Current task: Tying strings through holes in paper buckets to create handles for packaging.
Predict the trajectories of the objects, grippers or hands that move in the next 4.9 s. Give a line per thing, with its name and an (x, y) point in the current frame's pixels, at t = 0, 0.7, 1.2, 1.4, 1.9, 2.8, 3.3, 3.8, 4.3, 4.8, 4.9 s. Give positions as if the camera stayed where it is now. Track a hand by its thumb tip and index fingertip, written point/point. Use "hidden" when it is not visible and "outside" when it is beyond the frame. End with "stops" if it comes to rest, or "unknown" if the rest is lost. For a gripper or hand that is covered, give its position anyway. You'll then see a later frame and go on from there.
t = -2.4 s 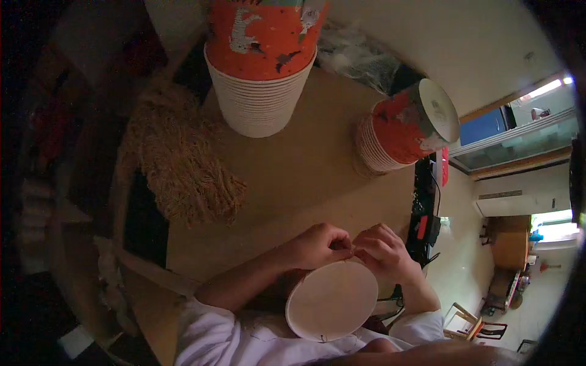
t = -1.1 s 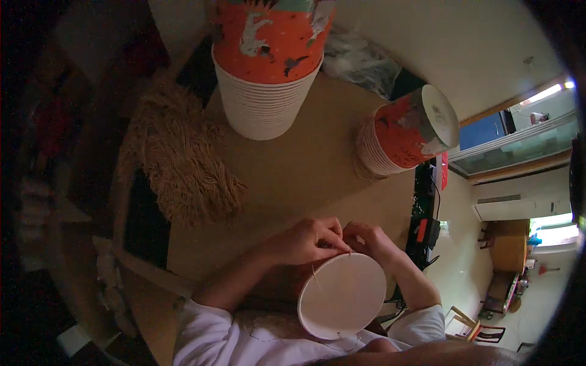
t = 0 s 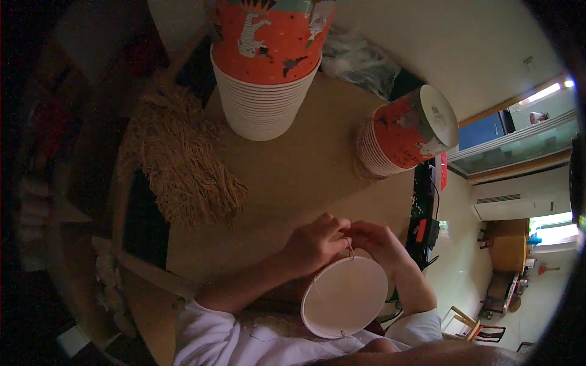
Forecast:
piece of tan twine: (319, 277) (318, 288) (321, 269) (335, 255) (339, 258) (331, 277) stops
left hand: (344, 244)/(346, 231) (348, 249)/(351, 234) (345, 244)/(345, 242) (344, 239)/(349, 241) (343, 239)/(350, 241) (340, 238)/(342, 229) stops
right hand: (351, 242)/(344, 231) (353, 237)/(350, 239) (359, 241)/(360, 240) (360, 246)/(363, 241) (358, 257)/(356, 248) (354, 241)/(356, 235) unknown

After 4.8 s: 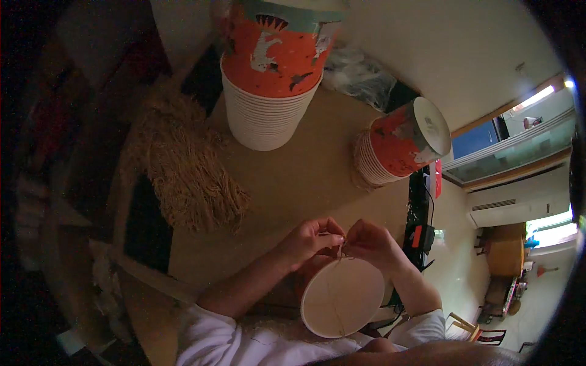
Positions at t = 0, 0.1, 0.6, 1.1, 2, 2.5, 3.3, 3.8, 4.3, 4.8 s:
left hand: (339, 239)/(341, 237) (340, 238)/(341, 237) (339, 242)/(340, 238) (343, 251)/(343, 231) (342, 245)/(340, 242) (340, 244)/(339, 243) (341, 248)/(341, 241) (336, 248)/(337, 242) (339, 250)/(334, 239) (339, 252)/(334, 241)

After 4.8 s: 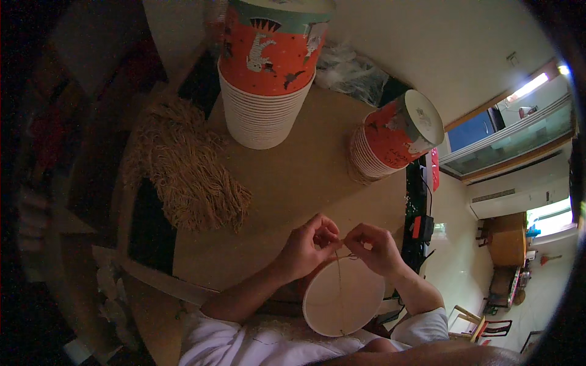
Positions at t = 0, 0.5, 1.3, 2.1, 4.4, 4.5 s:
orange printed paper bucket: (342, 295) (342, 295) (340, 293) (338, 288) (327, 299) (327, 299)
piece of tan twine: (340, 277) (339, 277) (348, 247) (332, 239) (333, 258) (333, 258)
left hand: (339, 245)/(333, 234) (337, 239)/(335, 236) (339, 231)/(335, 231) (320, 241)/(322, 241) (339, 248)/(338, 246) (339, 248)/(338, 245)
right hand: (350, 244)/(348, 242) (350, 245)/(349, 243) (352, 239)/(351, 240) (356, 243)/(354, 240) (350, 263)/(351, 256) (350, 263)/(351, 257)

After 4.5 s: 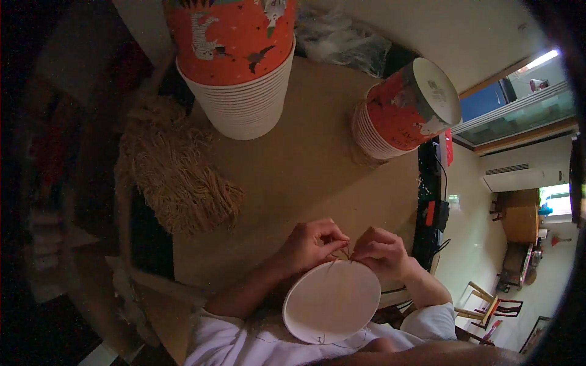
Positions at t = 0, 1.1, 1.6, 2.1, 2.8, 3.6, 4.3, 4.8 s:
orange printed paper bucket: (331, 300) (347, 303) (337, 261) (332, 269) (350, 273) (398, 239) (473, 109) (450, 91)
piece of tan twine: (337, 256) (342, 265) (381, 261) (372, 258) hidden hidden hidden hidden
left hand: (344, 244)/(343, 241) (337, 248)/(336, 240) (285, 231)/(294, 233) (311, 256)/(309, 246) (330, 305)/(349, 298) (343, 283)/(357, 268) (317, 214)/(315, 206) (315, 215)/(312, 211)
right hand: (356, 261)/(356, 256) (353, 253)/(353, 260) (386, 249)/(383, 252) (357, 247)/(349, 240) (379, 297)/(382, 271) (446, 271)/(456, 256) (508, 147)/(514, 131) (493, 127)/(497, 115)

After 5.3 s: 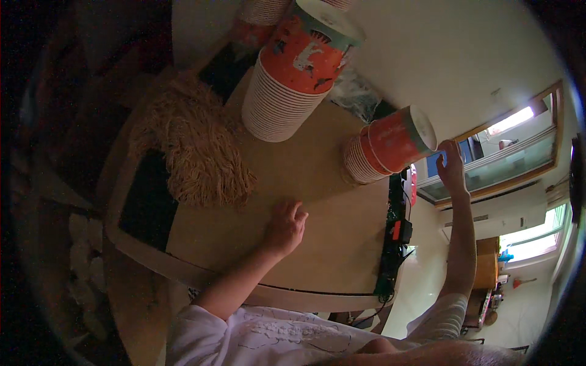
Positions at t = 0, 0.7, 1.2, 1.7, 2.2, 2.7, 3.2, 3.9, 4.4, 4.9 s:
orange printed paper bucket: (401, 139) (397, 141) (391, 141) (391, 137) (390, 150) stops
orange printed paper bucket: (309, 48) (309, 48) (309, 48) (309, 48) (309, 48) (309, 48) (308, 44) (315, 24) (340, 42) (327, 246)
left hand: (304, 220)/(302, 216) (318, 215)/(318, 205) (357, 133)/(355, 131) (353, 128)/(352, 127) (307, 143)/(310, 126) (252, 57)/(247, 58) (246, 56)/(243, 59) (249, 38)/(250, 42) (253, 16)/(255, 16) (217, 198)/(216, 194)
right hand: (441, 157)/(441, 148) (420, 149)/(421, 147) (417, 149)/(416, 145) (416, 146)/(412, 135) (394, 124)/(394, 110) (329, 82)/(325, 87) (330, 78)/(325, 85) (347, 55)/(344, 60) (396, 56)/(389, 40) (345, 263)/(347, 257)

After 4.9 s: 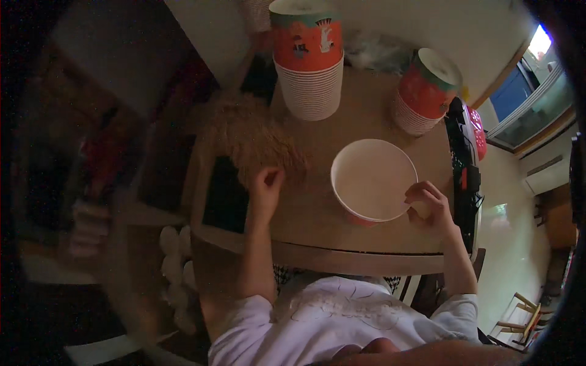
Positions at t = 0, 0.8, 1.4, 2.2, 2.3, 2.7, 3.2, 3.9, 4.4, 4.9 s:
orange printed paper bucket: (374, 182) (389, 205) (389, 205) (380, 246) (374, 252) (376, 225) (369, 229) (374, 214) (372, 236) (354, 205)
piece of tan twine: hidden hidden (357, 291) (459, 238) (447, 234) (393, 217) (428, 240) (428, 240) (408, 237) (397, 236)
left hand: (283, 174)/(282, 171) (328, 193)/(329, 187) (363, 292)/(364, 289) (353, 208)/(356, 199) (354, 212)/(359, 205) (331, 217)/(332, 200) (317, 218)/(321, 201) (321, 223)/(316, 198) (316, 225)/(319, 208) (318, 247)/(325, 247)
right hand: (412, 210)/(411, 203) (424, 254)/(423, 250) (358, 298)/(362, 266) (470, 245)/(468, 243) (438, 238)/(436, 237) (403, 223)/(404, 221) (401, 236)/(405, 232) (393, 232)/(396, 231) (391, 232)/(393, 229) (378, 245)/(380, 240)

